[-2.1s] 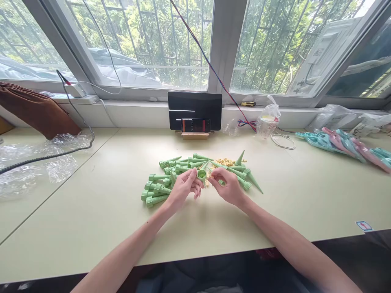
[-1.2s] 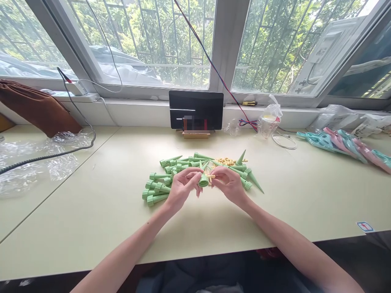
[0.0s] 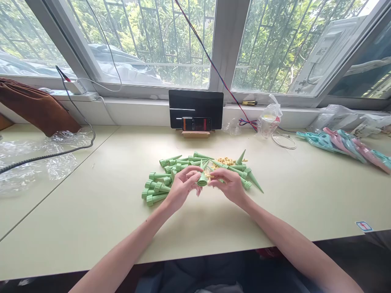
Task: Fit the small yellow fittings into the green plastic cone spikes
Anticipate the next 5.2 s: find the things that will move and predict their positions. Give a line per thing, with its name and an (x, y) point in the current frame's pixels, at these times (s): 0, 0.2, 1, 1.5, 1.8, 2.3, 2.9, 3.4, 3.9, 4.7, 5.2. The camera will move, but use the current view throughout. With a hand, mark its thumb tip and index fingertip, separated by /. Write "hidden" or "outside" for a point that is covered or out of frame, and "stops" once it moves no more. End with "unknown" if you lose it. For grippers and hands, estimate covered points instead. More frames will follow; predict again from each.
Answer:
green plastic cone spike: (202, 178) (203, 177) (204, 174) (206, 172) (206, 173) (208, 173) (204, 182) (202, 187) (205, 185) (209, 178) (206, 185)
left hand: (201, 174)/(202, 172) (201, 174)/(202, 168) (202, 176)/(204, 167) (204, 179)/(205, 166) (204, 180)/(205, 168) (205, 181)/(207, 172) (203, 172)/(203, 192) (206, 177)/(202, 188) (208, 180)/(199, 190) (206, 183)/(209, 182) (205, 175)/(208, 190)
right hand: (209, 184)/(210, 178) (210, 183)/(211, 179) (211, 182)/(212, 179) (212, 178)/(214, 179) (213, 174)/(215, 182) (213, 169)/(218, 180) (212, 178)/(213, 184) (209, 182)/(211, 184) (211, 176)/(213, 183) (214, 169)/(219, 182) (212, 176)/(214, 183)

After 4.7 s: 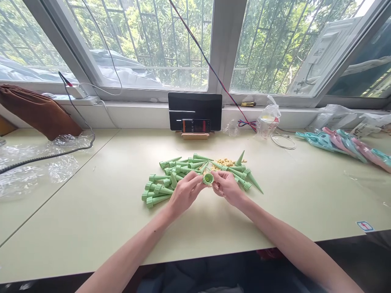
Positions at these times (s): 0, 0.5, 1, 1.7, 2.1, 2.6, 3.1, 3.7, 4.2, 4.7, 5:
green plastic cone spike: (208, 179) (206, 187) (204, 180) (206, 179) (208, 177) (206, 186) (206, 184) (206, 180) (210, 173) (204, 183) (204, 182)
left hand: (206, 184)/(209, 183) (205, 177)/(208, 191) (209, 184)/(202, 192) (206, 185)/(209, 180) (206, 176)/(207, 185) (207, 181)/(208, 184) (207, 186)/(207, 176) (203, 185)/(208, 174) (204, 178)/(201, 175) (203, 175)/(205, 191) (203, 178)/(204, 190)

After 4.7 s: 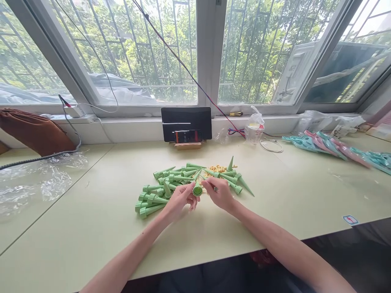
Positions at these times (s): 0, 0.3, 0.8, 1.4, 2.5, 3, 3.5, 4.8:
left hand: (196, 182)/(199, 199) (196, 185)/(198, 198) (200, 191)/(198, 196) (200, 196)/(200, 194) (203, 192)/(199, 196) (203, 196)/(201, 187) (200, 194)/(203, 183) (199, 192)/(200, 184)

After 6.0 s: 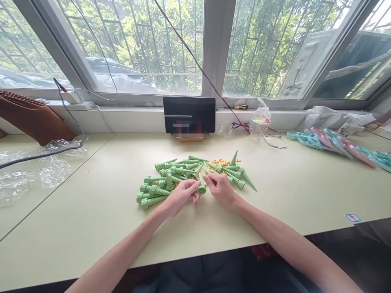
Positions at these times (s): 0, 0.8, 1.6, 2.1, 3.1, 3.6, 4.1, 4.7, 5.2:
green plastic cone spike: (202, 187) (202, 182) (199, 177) (199, 179) (201, 180) (201, 181) (201, 181) (201, 178) (197, 178)
left hand: (204, 182)/(202, 191) (201, 188)/(205, 185) (200, 181)/(202, 179) (202, 182)/(201, 184) (204, 185)/(206, 191) (204, 185)/(207, 192) (204, 185)/(207, 191) (205, 184)/(209, 183) (200, 180)/(197, 181)
right hand: (205, 177)/(215, 186) (206, 174)/(215, 185) (203, 175)/(207, 186) (203, 179)/(208, 190) (199, 189)/(210, 193) (200, 190)/(210, 194) (200, 189)/(210, 194) (197, 189)/(210, 196) (206, 174)/(208, 179)

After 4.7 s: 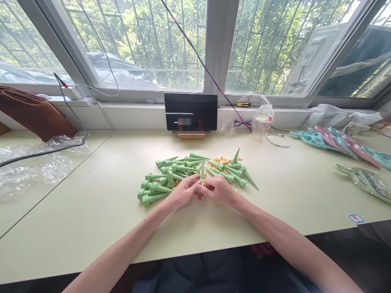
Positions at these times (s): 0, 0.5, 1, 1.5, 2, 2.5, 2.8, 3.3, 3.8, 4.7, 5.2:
green plastic cone spike: (202, 176) (197, 176) (196, 178) (197, 184) stops
left hand: (205, 182)/(209, 181) (201, 178)/(198, 178) (198, 180)/(197, 177) (200, 182)/(200, 179) (198, 178)/(196, 180) (197, 177)/(199, 177) (190, 178)/(200, 177) (194, 176)/(200, 177) (196, 176)/(199, 177) (198, 175)/(189, 189) (203, 183)/(203, 183)
right hand: (198, 186)/(211, 194) (207, 172)/(209, 177) (211, 168)/(220, 176) (210, 168)/(221, 177) (207, 174)/(207, 175) (207, 180)/(202, 178) (207, 182)/(201, 179) (208, 182)/(201, 180) (207, 181)/(202, 181) (207, 173)/(203, 173) (206, 173)/(203, 174)

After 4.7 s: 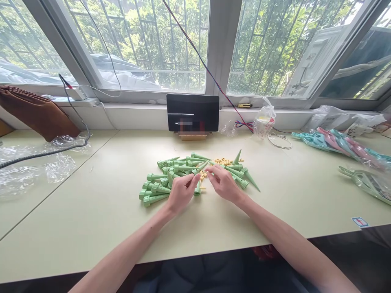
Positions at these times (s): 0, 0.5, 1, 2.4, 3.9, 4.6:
green plastic cone spike: (198, 187) (198, 187) (198, 187) (198, 187) (198, 185) (199, 174)
small yellow stem fitting: (203, 190) (203, 190) (203, 190) (203, 190) (204, 191) (203, 180)
left hand: (199, 176)/(190, 190) (205, 184)/(204, 183) (204, 181)/(205, 184) (201, 177)/(201, 183) (204, 185)/(202, 181) (202, 178)/(199, 171)

